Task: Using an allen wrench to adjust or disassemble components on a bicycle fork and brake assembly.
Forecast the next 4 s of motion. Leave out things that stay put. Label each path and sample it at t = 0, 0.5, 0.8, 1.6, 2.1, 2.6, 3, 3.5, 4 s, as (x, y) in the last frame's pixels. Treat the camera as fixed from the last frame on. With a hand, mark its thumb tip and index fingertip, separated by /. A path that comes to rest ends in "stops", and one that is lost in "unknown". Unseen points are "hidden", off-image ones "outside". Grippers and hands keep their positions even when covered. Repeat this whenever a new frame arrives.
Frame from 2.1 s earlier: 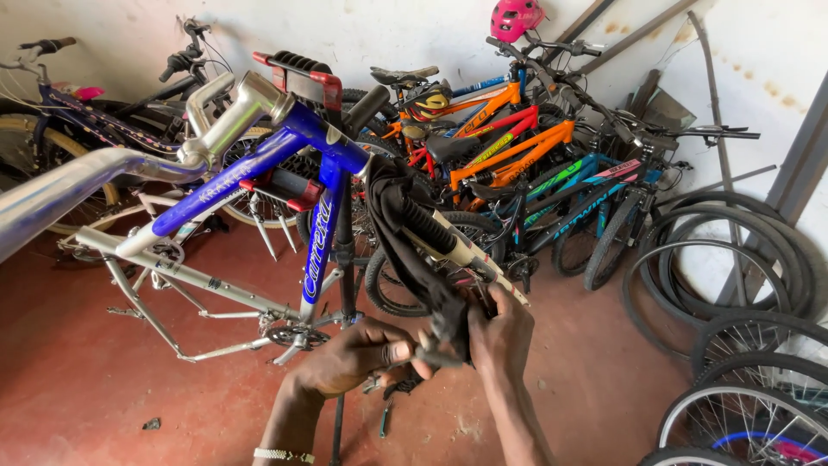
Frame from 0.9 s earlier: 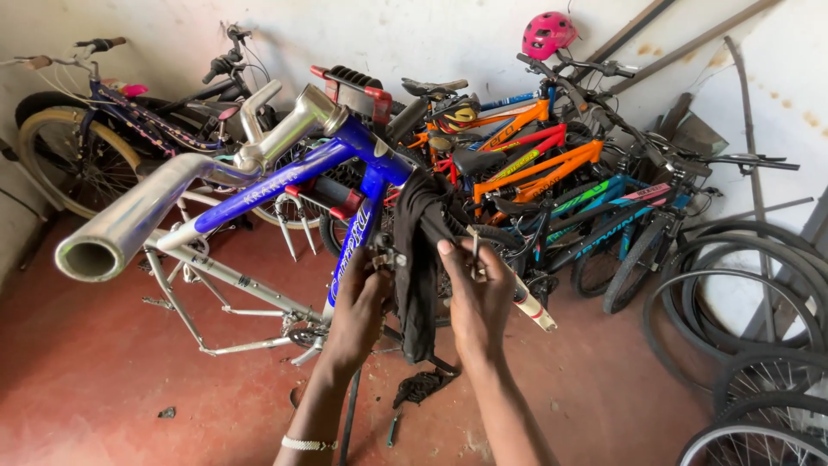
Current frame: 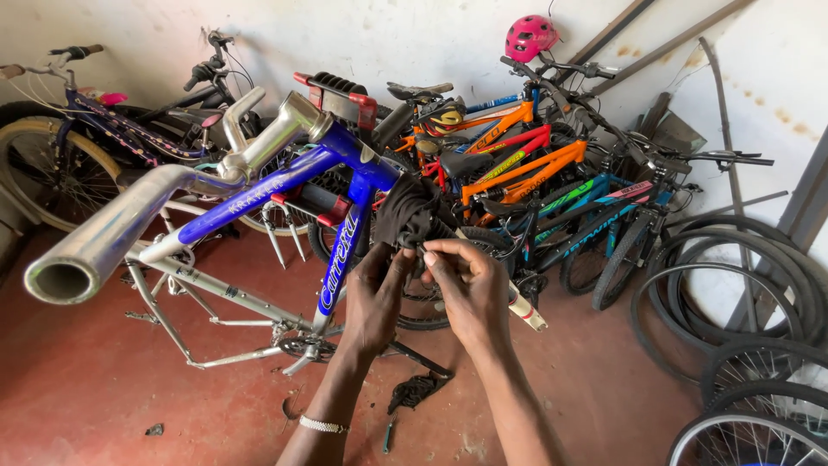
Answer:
allen wrench: (422, 250) hidden hidden (435, 242) (445, 238) (441, 255) (437, 250) hidden hidden
black brake arm with grey pad: (408, 246) (411, 243) (416, 242) (421, 236) (428, 233) (426, 248) (422, 246) stops
left hand: (414, 243)/(407, 280) (421, 254)/(411, 238) (423, 248)/(425, 248) (419, 254)/(421, 237) (425, 253)/(433, 252) (429, 263)/(419, 239) (421, 262)/(428, 277) (419, 270)/(415, 244) (424, 255)/(428, 246)
right hand: (429, 257)/(424, 247) (425, 252)/(420, 244) (426, 251)/(425, 253) (445, 252)/(435, 242) (458, 236)/(459, 246) (442, 264)/(442, 268) (452, 248)/(454, 248) (439, 268)/(435, 263) (438, 252)/(442, 254)

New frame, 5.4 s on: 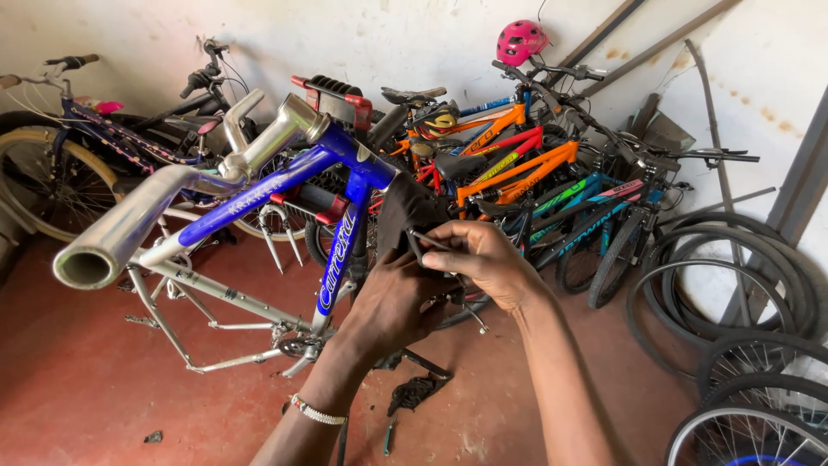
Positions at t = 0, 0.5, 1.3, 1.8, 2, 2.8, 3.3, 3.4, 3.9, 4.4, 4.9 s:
allen wrench: (430, 241) (426, 238) (499, 277) (513, 283) (521, 284) hidden hidden hidden hidden hidden hidden
black brake arm with grey pad: (417, 249) (439, 258) (477, 273) (485, 283) (487, 284) (499, 305) (500, 321) (506, 332) (525, 355) (484, 343) (495, 339)
left hand: (445, 301)/(445, 292) (447, 301)/(449, 296) (480, 291)/(488, 288) (491, 303)/(485, 274) (491, 306)/(487, 276) (498, 301)/(503, 281) (498, 329)/(499, 307) (501, 334)/(504, 311) (439, 280)/(436, 272) (455, 253)/(439, 269) (422, 241)/(422, 251)
right hand: (420, 263)/(417, 245) (430, 250)/(428, 245) (514, 283)/(505, 278) (495, 292)/(497, 271) (499, 293)/(498, 278) (525, 293)/(514, 270) (524, 303)/(514, 315) (510, 313)/(505, 322) (547, 322)/(524, 332) (500, 315)/(486, 325) (505, 304)/(488, 311)

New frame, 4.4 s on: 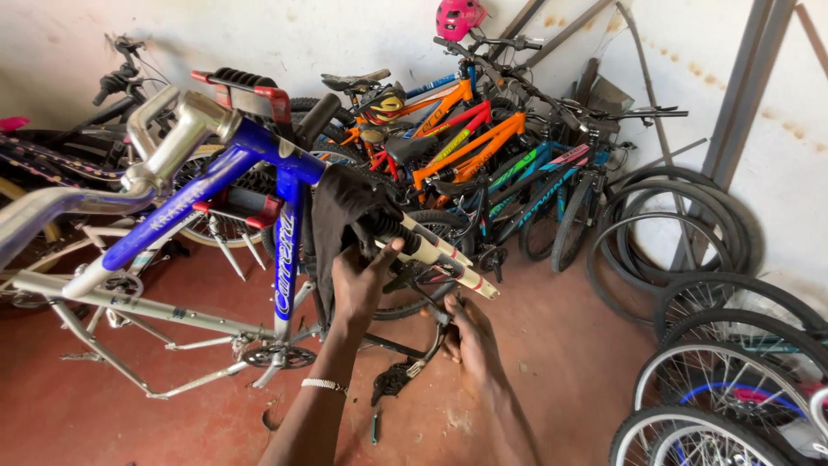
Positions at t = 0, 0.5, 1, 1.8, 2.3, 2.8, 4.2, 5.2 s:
black brake arm with grey pad: (440, 330) (452, 324) (481, 309) (476, 283) (444, 286) (428, 284) (426, 286) (445, 286)
cream suspension fork with silver handlebar: (424, 246) (428, 244) (432, 241) (416, 215) (401, 219) (398, 214) (381, 191) (413, 210)
black cloth: (339, 220) (329, 213) (332, 212) (340, 215) (323, 234) (319, 231) (290, 173) (341, 207)
left hand: (399, 243)/(386, 262) (366, 235)/(368, 245) (372, 246)/(373, 253) (401, 180)/(369, 212) (400, 189)/(367, 202) (407, 187)/(375, 200) (381, 203)/(375, 204) (391, 204)/(382, 200)
right hand: (453, 300)/(441, 311) (457, 288)/(442, 297) (491, 276)/(480, 287) (496, 264)/(489, 268) (448, 263)/(446, 260) (430, 257)/(435, 256) (436, 258)/(429, 264) (495, 275)/(496, 263)

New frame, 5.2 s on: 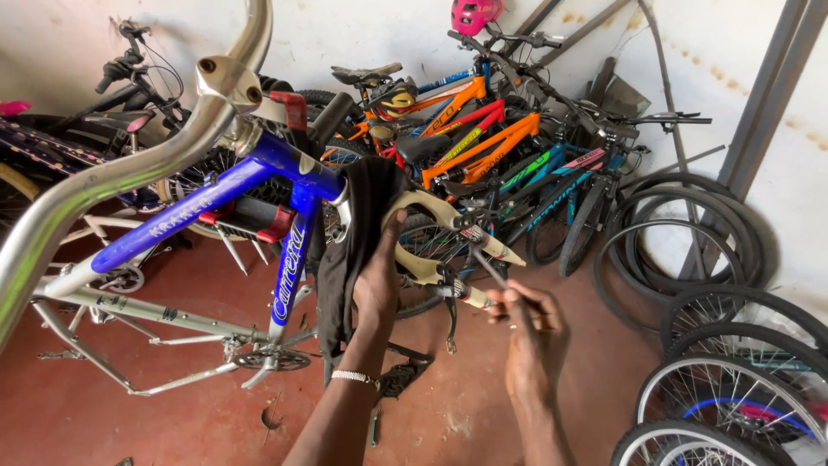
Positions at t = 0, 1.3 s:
allen wrench: (489, 268) (528, 258)
left hand: (402, 221)/(391, 214) (405, 203)/(387, 232)
right hand: (510, 299)/(511, 286) (507, 286)/(512, 256)

